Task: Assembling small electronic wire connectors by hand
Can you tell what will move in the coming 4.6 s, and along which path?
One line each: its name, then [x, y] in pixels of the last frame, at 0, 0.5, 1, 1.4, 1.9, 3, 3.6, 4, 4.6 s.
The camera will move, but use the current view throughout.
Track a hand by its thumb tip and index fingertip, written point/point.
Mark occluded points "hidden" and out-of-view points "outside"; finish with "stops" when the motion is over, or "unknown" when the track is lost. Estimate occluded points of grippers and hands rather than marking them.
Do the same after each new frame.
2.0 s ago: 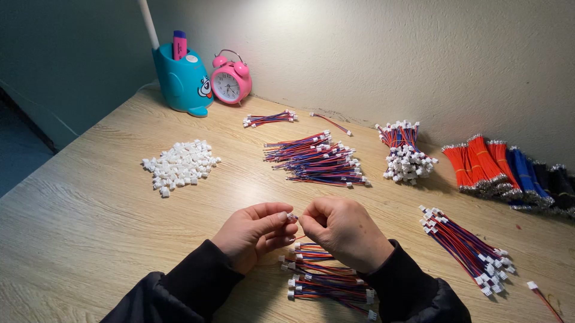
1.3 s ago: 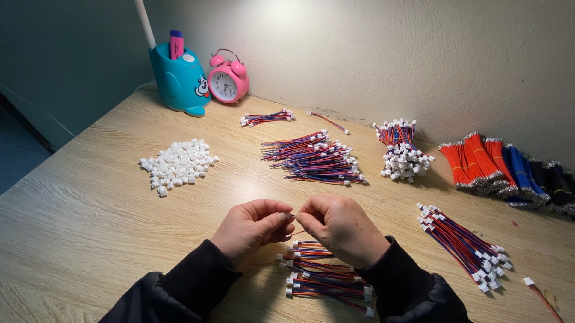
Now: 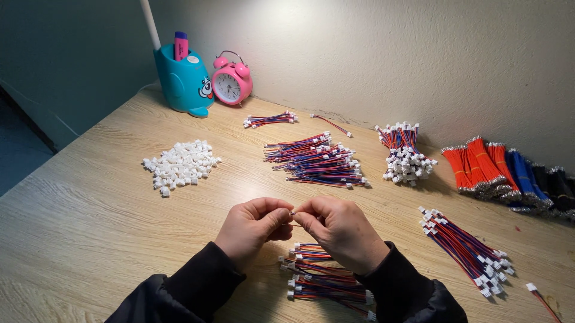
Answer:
red, blue and black wire cable: [296, 219] [297, 221] [302, 214] [297, 210] [296, 210] [329, 242] stops
small white connector housing: [291, 213] [293, 214] [286, 210] [287, 210] [286, 210] [301, 236] hidden hidden hidden
red, blue and black wire cable: hidden hidden hidden hidden hidden [335, 180] [330, 181] [305, 222] [307, 208]
left hand: [288, 212]/[292, 209] [288, 213]/[291, 212] [281, 206]/[283, 205] [282, 207]/[284, 206] [282, 207]/[285, 207] [303, 234]/[306, 224] [311, 241]/[310, 233] [301, 224]/[301, 216] [279, 211]/[281, 218]
right hand: [295, 216]/[296, 221] [300, 216]/[303, 224] [293, 218]/[297, 220] [299, 213]/[305, 217] [299, 212]/[304, 217] [369, 181]/[364, 180] [350, 192]/[353, 194] [321, 227]/[323, 232] [333, 203]/[334, 207]

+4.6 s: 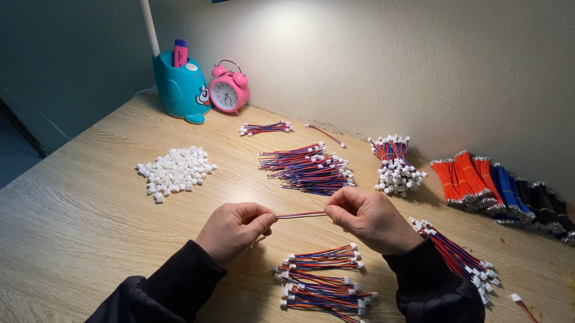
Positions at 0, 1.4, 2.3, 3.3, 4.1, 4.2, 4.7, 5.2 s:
red, blue and black wire cable: [301, 215] [291, 215] [285, 209] [288, 215] [290, 217] [291, 215] [291, 218] [291, 223]
left hand: [273, 218]/[276, 225] [279, 215]/[281, 214] [284, 215]/[284, 216] [282, 213]/[283, 215] [282, 215]/[287, 213] [280, 211]/[281, 215] [280, 210]/[279, 213] [255, 250]/[250, 228]
right hand: [327, 210]/[327, 215] [298, 216]/[307, 233] [293, 213]/[296, 228] [291, 219]/[290, 221] [294, 218]/[293, 224] [297, 216]/[296, 223] [297, 219]/[296, 227] [297, 224]/[300, 235]

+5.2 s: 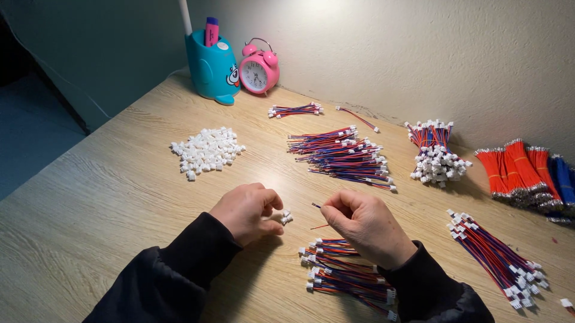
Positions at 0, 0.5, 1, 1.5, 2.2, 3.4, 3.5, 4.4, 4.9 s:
red, blue and black wire cable: [320, 209] [318, 210] [318, 208] [317, 210] [317, 215] [317, 206] [317, 206] [353, 233] [359, 236]
small white connector housing: hidden [277, 212] [305, 204] [308, 208] [311, 212] [307, 205] [307, 205] [323, 224] hidden
left hand: [281, 233]/[277, 211] [277, 212]/[272, 212] [300, 197]/[308, 198] [305, 205]/[312, 202] [309, 210]/[313, 208] [303, 201]/[309, 200] [304, 201]/[310, 201] [325, 226]/[326, 222] [342, 264]/[337, 251]
right hand: [325, 210]/[328, 221] [323, 212]/[326, 222] [323, 211]/[325, 221] [324, 212]/[325, 222] [323, 214]/[326, 224] [323, 210]/[327, 214] [322, 211]/[327, 214] [394, 183]/[392, 180] [385, 194]/[384, 186]

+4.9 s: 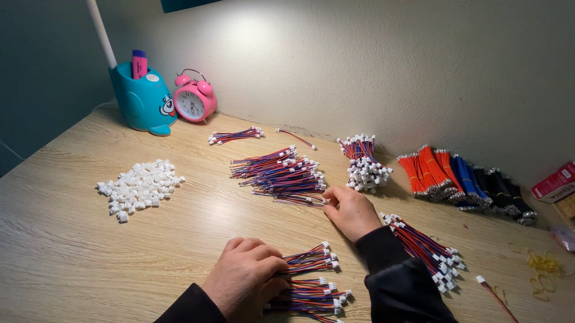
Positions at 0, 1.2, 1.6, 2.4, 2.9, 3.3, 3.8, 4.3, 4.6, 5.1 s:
red, blue and black wire cable: [303, 253] [284, 260] [284, 260] [284, 260] hidden hidden hidden hidden hidden hidden
red, blue and black wire cable: [299, 202] [268, 230] [268, 232] [271, 227] [265, 226] [263, 224] [261, 225] [261, 232] [264, 230] [263, 236]
left hand: [290, 284]/[284, 271] [266, 236]/[273, 238] [268, 239]/[274, 238] [260, 232]/[264, 240] [250, 229]/[253, 239] [244, 222]/[252, 224] [250, 226]/[254, 229] [254, 229]/[257, 236] [255, 227]/[262, 233] [257, 231]/[259, 238]
right hand: [327, 207]/[326, 200] [272, 238]/[267, 212] [272, 228]/[269, 227] [280, 222]/[276, 216] [270, 221]/[271, 214] [271, 224]/[274, 235] [269, 226]/[274, 237] [262, 231]/[265, 238] [267, 227]/[270, 235] [266, 233]/[269, 242]

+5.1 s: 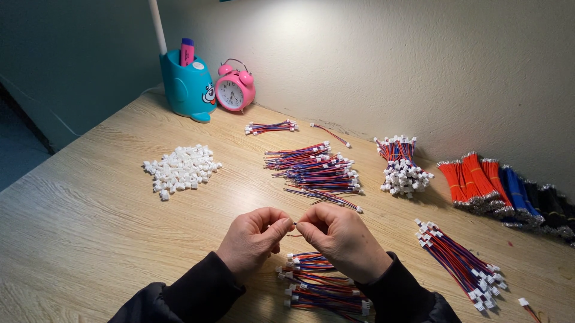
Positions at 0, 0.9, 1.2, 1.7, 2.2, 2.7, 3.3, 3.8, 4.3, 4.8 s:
small white connector housing: hidden [265, 230] [270, 229] [280, 226] [291, 224] [290, 226] [293, 228] [289, 223] stops
left hand: [290, 221]/[291, 228] [264, 231]/[263, 225] [272, 239]/[269, 233] [275, 228]/[273, 223] [286, 226]/[285, 221] [288, 229]/[286, 222] [293, 231]/[292, 226] [286, 223]/[287, 219] stops

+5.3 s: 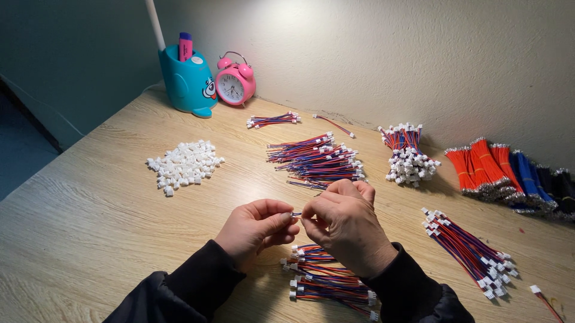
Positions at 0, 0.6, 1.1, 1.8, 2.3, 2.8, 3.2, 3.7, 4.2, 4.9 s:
red, blue and black wire cable: [299, 214] [296, 213] [333, 232] [302, 221] [336, 231] [334, 230] [317, 235] stops
small white connector housing: [292, 214] [291, 213] [302, 229] hidden hidden hidden [297, 237] stops
red, blue and black wire cable: hidden hidden hidden hidden [327, 185] [339, 187] [312, 200] [315, 210] [302, 217] [303, 211]
left hand: [290, 216]/[289, 212] [290, 215]/[289, 212] [296, 232]/[305, 227] [294, 221]/[298, 220] [299, 228]/[304, 227] [320, 248]/[318, 230] [303, 216]/[297, 183] [299, 217]/[302, 221] [293, 217]/[294, 224] [290, 213]/[294, 213]
right hand: [303, 216]/[308, 224] [292, 217]/[301, 220] [358, 193]/[360, 192] [307, 221]/[309, 230] [349, 190]/[347, 189] [362, 191]/[363, 193] [328, 206]/[329, 197] [330, 212]/[328, 203] [304, 218]/[305, 205] [310, 214]/[311, 220]

